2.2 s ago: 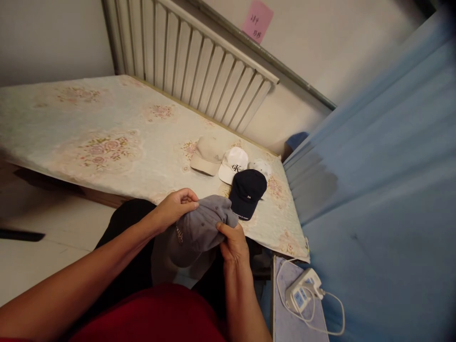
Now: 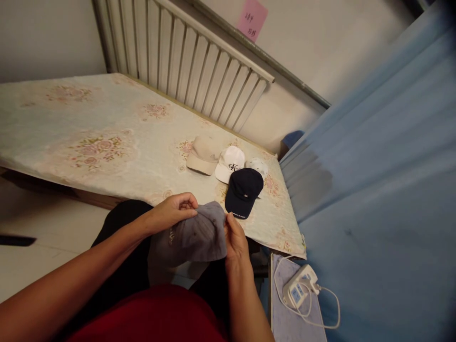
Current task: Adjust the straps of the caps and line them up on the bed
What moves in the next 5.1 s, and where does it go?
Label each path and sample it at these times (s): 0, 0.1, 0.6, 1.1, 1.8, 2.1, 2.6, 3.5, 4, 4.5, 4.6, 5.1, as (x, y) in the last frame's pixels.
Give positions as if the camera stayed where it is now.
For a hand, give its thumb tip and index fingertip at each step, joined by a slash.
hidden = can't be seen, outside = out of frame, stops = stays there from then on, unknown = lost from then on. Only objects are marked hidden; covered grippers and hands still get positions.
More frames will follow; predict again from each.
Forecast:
gray baseball cap: (195, 236) (196, 237) (201, 237) (205, 230) (196, 190) (192, 200) (192, 205) (188, 204) (187, 204) (189, 205) (190, 206) (192, 207)
left hand: (200, 212)/(197, 210) (200, 214)/(196, 212) (197, 218)/(195, 211) (195, 216)/(195, 212) (192, 171)/(196, 171) (192, 188)/(194, 188) (193, 198)/(196, 198) (200, 204)/(199, 204) (202, 208)/(199, 207) (199, 203)/(198, 203) (199, 202)/(197, 202) (197, 200)/(195, 200)
right hand: (228, 212)/(219, 212) (225, 214)/(216, 212) (224, 220)/(221, 205) (230, 215)/(226, 197) (220, 191)/(220, 182) (217, 202)/(215, 197) (210, 205)/(212, 201) (206, 206)/(209, 202) (201, 208)/(207, 204) (204, 209)/(209, 204) (205, 210)/(210, 205) (208, 213)/(213, 205)

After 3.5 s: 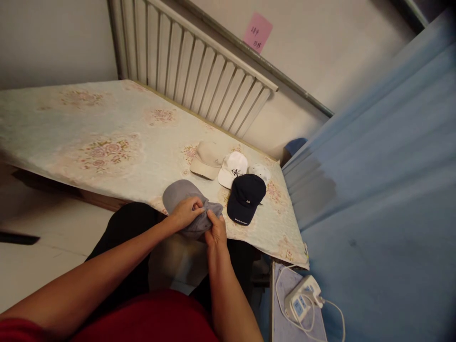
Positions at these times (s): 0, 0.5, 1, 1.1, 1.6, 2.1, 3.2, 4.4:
left hand: (203, 209)/(201, 209) (204, 212)/(201, 212) (201, 208)/(201, 208) (201, 207)/(200, 207) (200, 205)/(198, 204) (199, 203)/(197, 203) (185, 218)/(181, 217) (189, 216)/(182, 224)
right hand: (208, 211)/(211, 206) (203, 213)/(210, 209) (206, 214)/(212, 209) (207, 215)/(212, 210) (210, 218)/(216, 211) (216, 222)/(217, 215) (205, 224)/(207, 216) (222, 221)/(218, 217)

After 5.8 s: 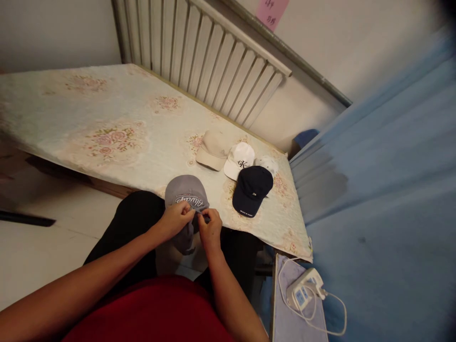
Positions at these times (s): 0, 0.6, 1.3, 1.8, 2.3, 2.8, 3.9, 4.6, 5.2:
gray baseball cap: (187, 207) (188, 208) (185, 206) (205, 193) (207, 201) (205, 202) (204, 205) stops
left hand: (193, 210)/(187, 215) (192, 213)/(184, 217) (187, 215)/(178, 218) (187, 207)/(181, 207) (186, 207)/(184, 207) (186, 208)/(184, 208) (189, 213)/(186, 213) (193, 211)/(184, 213) (188, 207)/(180, 211)
right hand: (202, 214)/(200, 215) (201, 227)/(201, 225) (209, 197)/(197, 204) (205, 207)/(207, 198) (217, 200)/(210, 201) (198, 211)/(201, 202) (195, 211)/(200, 200) (199, 211)/(204, 202) (209, 212)/(213, 203)

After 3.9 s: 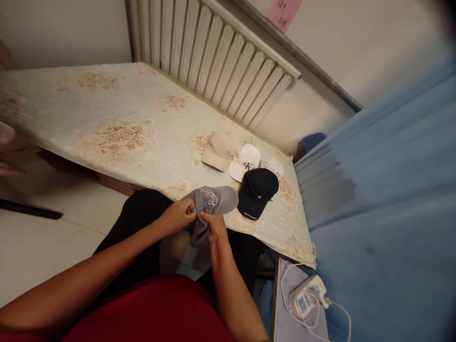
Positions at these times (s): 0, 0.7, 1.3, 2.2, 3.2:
left hand: (194, 213)/(192, 213) (198, 211)/(190, 213) (194, 208)/(185, 211) (194, 210)/(187, 212) (193, 189)/(189, 190)
right hand: (200, 212)/(206, 200) (205, 211)/(209, 203) (214, 213)/(218, 204) (223, 214)/(224, 207) (234, 214)/(238, 203)

